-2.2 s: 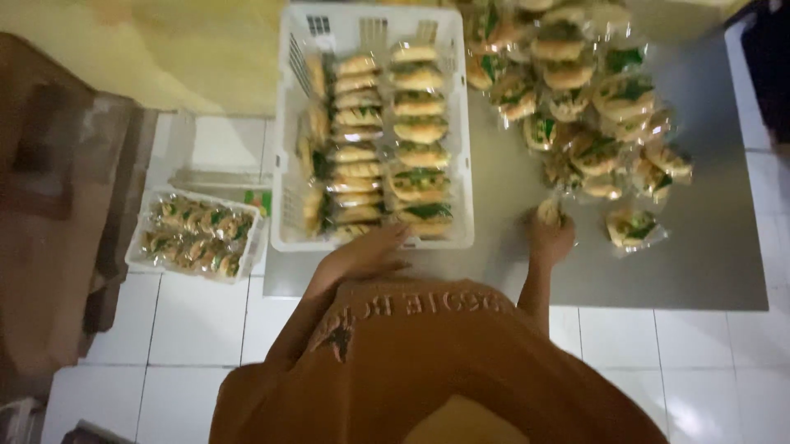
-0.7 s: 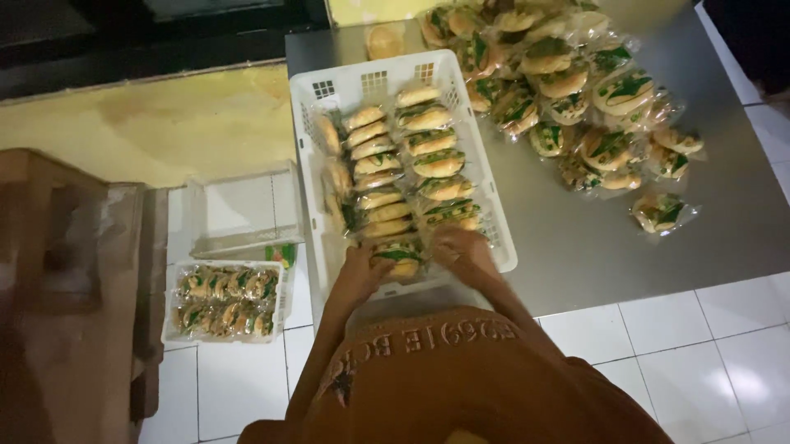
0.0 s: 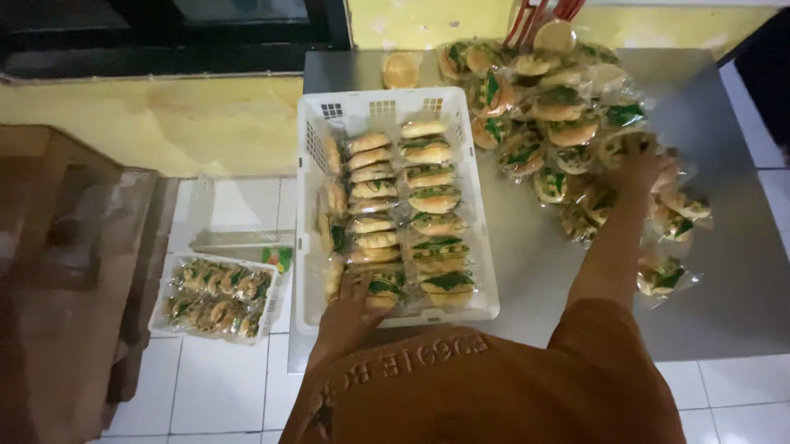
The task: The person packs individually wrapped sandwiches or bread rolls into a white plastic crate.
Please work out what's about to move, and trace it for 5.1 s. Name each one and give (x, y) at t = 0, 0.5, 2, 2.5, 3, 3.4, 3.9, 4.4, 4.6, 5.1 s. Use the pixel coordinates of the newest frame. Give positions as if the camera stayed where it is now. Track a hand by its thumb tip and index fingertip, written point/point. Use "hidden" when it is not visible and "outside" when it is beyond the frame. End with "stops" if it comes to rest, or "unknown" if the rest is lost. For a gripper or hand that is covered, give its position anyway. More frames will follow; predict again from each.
wrapped round bun with green label: (626, 148) (605, 150) (364, 266) (377, 262) stops
wrapped golden bread roll: (570, 128) (570, 128) (570, 128) (546, 124) (537, 126) (521, 127) (379, 190) (372, 235) stops
left hand: (388, 313)/(368, 273) (382, 312)/(369, 271) (372, 276)/(346, 252) (373, 279)/(349, 249) (373, 272)/(349, 246) (374, 273)/(346, 247) (382, 273)/(357, 245) (368, 253)/(341, 234) (373, 247)/(339, 218) (387, 290)/(374, 221)
right hand: (590, 169)/(627, 135) (594, 165)/(629, 145) (381, 291)/(379, 269) (525, 146)/(529, 130) (548, 145)/(553, 122) (544, 142)/(546, 144) (408, 199)/(409, 202) (403, 248)/(400, 240) (399, 259)/(396, 245) (494, 143)/(498, 146)

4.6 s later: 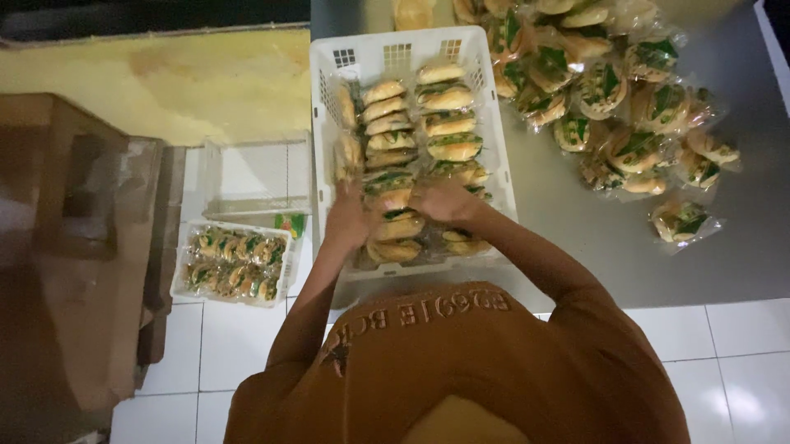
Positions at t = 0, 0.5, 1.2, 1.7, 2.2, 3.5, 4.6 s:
wrapped golden bread roll: (548, 65) (550, 55) (540, 54) (451, 76) (380, 157) (386, 154) (388, 158)
wrapped bread roll with green label: (542, 105) (542, 105) (542, 105) (542, 105) (542, 105) (517, 130) (385, 97)
left hand: (389, 204)/(353, 175) (404, 246)/(389, 177) (409, 240)/(394, 180) (403, 230)/(393, 186) (381, 193)/(352, 158) (380, 177)/(370, 148) (378, 157)/(366, 129)
right hand: (415, 217)/(412, 203) (516, 94)/(520, 98) (531, 69)/(558, 45) (473, 96)/(474, 64) (399, 173)/(381, 146) (506, 142)/(536, 119) (389, 99)/(394, 93)

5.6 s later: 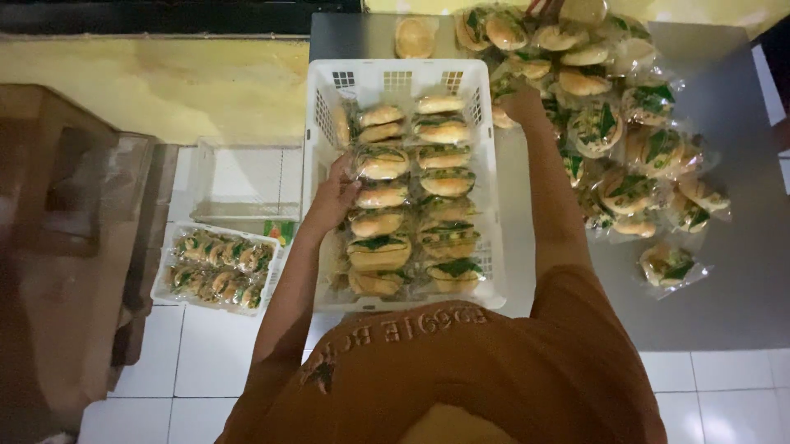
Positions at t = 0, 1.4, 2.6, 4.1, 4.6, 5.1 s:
wrapped bread roll with green label: (383, 163) (369, 178) stops
wrapped browned bread roll: (506, 99) (384, 129) (373, 153) (334, 166) stops
wrapped bun with dark stripes: (595, 127) (595, 127) (595, 126) (346, 130) (356, 116) (356, 116)
left hand: (358, 184)/(347, 153) (372, 173)/(366, 170) (345, 153)/(331, 158) (358, 157)/(337, 132) (409, 179)/(387, 138) (358, 191)/(336, 152)
right hand: (496, 94)/(509, 77) (353, 151)/(387, 144) (569, 122)/(622, 121) (357, 142)/(355, 108) (457, 177)/(463, 152) (476, 216)/(483, 196)

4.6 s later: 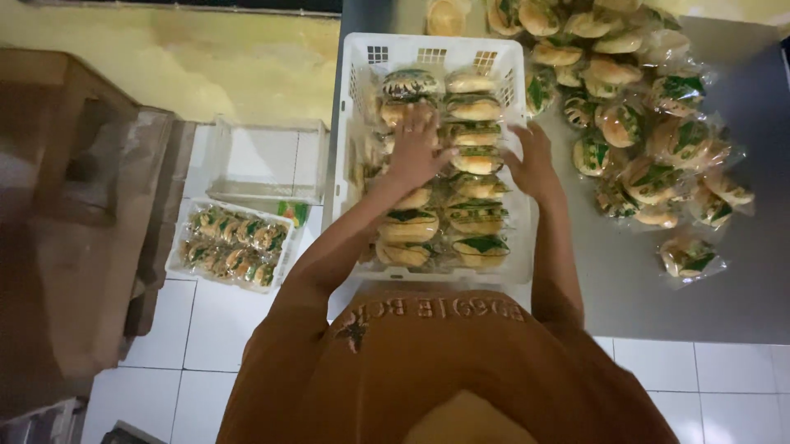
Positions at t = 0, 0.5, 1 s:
wrapped golden bread roll: (425, 170) (425, 170) (398, 168)
wrapped bread roll with green label: (424, 142) (424, 142) (395, 138)
wrapped bun with dark stripes: (410, 84) (410, 84) (387, 80)
left hand: (456, 150)/(435, 108) (403, 160)/(383, 120) (331, 213)/(312, 196)
right hand: (503, 151)/(511, 125) (522, 190)/(528, 171) (506, 180)/(504, 164)

